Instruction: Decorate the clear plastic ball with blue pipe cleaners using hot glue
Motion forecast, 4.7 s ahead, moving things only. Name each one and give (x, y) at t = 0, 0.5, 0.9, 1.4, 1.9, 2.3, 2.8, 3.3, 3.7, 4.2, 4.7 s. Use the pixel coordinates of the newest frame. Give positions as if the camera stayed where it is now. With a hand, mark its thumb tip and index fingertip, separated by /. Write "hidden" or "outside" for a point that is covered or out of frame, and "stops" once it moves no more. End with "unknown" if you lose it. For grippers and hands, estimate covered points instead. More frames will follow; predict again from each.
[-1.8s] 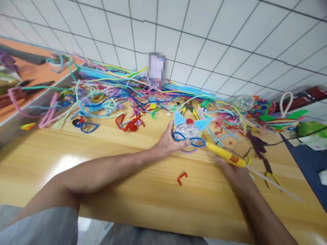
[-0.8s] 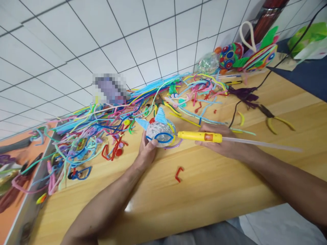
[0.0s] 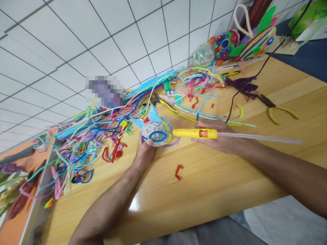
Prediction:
yellow hot glue gun: (198, 133) (197, 133) (197, 133) (197, 134) (197, 135) (197, 134) (196, 135) (197, 134) (196, 133) (265, 78) (310, 85)
right hand: (190, 135)/(200, 138) (187, 136)/(200, 136) (188, 136)/(202, 137) (188, 136)/(199, 138) (188, 136)/(200, 138) (188, 136)/(200, 139) (188, 137)/(198, 138) (188, 137)/(199, 139) (189, 137)/(197, 139) (245, 92)/(242, 87) (291, 97)/(305, 104)

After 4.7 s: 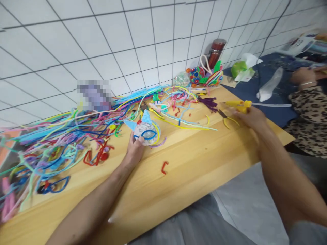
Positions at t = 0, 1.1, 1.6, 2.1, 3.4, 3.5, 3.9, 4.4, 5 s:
left hand: (143, 136)/(139, 125) (145, 145)/(140, 130) (144, 148)/(139, 131) (149, 146)/(143, 129) (156, 144)/(144, 126) (155, 144)/(143, 126) (156, 142)/(145, 127) (152, 141)/(145, 128) (152, 142)/(147, 129)
right hand: (234, 112)/(240, 116) (156, 137)/(160, 128) (157, 138)/(159, 128) (158, 138)/(159, 129) (158, 138)/(160, 132) stops

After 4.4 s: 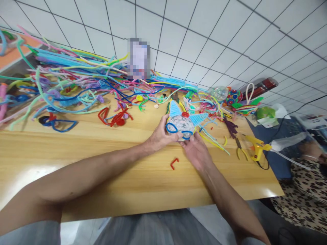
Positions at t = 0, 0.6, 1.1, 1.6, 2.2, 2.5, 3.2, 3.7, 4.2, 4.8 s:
left hand: (184, 135)/(174, 117) (186, 136)/(175, 119) (185, 136)/(174, 118) (185, 136)/(175, 120) (183, 133)/(176, 119) (182, 133)/(176, 119) (180, 132)/(176, 119) (178, 127)/(176, 116) (185, 141)/(173, 114) (185, 137)/(173, 111)
right hand: (188, 135)/(188, 129) (190, 135)/(190, 131) (190, 135)/(189, 130) (189, 135)/(189, 130) (189, 135)/(189, 130) (188, 135)/(189, 130) (188, 135)/(189, 130) (186, 138)/(189, 129) (195, 136)/(191, 132) (195, 132)/(191, 130)

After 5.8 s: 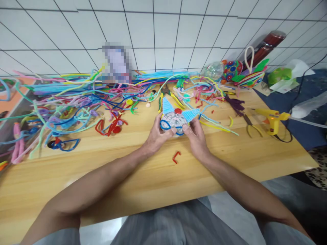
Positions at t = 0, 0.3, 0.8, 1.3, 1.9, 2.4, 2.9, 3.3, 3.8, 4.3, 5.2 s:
left hand: (179, 129)/(169, 112) (180, 129)/(169, 112) (178, 126)/(170, 113) (175, 125)/(170, 115) (177, 128)/(170, 112) (172, 123)/(168, 112) (178, 129)/(171, 114) (177, 130)/(168, 116) (179, 134)/(169, 116) (178, 129)/(169, 115) (166, 121)/(164, 116)
right hand: (183, 124)/(183, 119) (182, 125)/(183, 118) (185, 125)/(184, 118) (185, 124)/(184, 118) (183, 125)/(185, 120) (189, 123)/(184, 118) (184, 125)/(185, 120) (183, 128)/(184, 122) (185, 126)/(184, 120) (184, 127)/(183, 119) (193, 124)/(194, 131)

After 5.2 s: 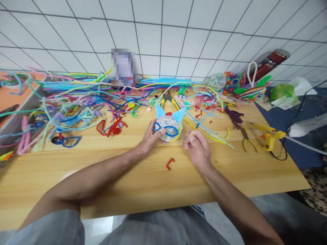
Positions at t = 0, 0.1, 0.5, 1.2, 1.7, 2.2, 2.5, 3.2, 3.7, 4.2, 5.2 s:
left hand: (164, 129)/(163, 122) (162, 129)/(163, 122) (163, 128)/(163, 122) (165, 127)/(164, 122) (169, 129)/(165, 122) (173, 135)/(166, 121) (173, 136)/(166, 121) (176, 140)/(166, 120) (176, 140)/(166, 120) (173, 136)/(167, 120) (165, 128)/(161, 120)
right hand: (188, 135)/(190, 141) (189, 136)/(190, 144) (187, 136)/(191, 137) (181, 139)/(183, 132) (174, 132)/(170, 130) (176, 130)/(177, 132) (178, 131)/(178, 133) (178, 131)/(178, 134) (179, 132)/(179, 134) (179, 133)/(179, 136) (174, 134)/(171, 125)

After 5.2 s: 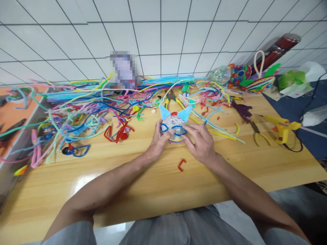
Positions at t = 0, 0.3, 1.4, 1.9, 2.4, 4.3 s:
left hand: (174, 129)/(168, 121) (175, 130)/(168, 122) (175, 131)/(165, 120) (174, 132)/(164, 119) (175, 132)/(165, 120) (167, 129)/(163, 118)

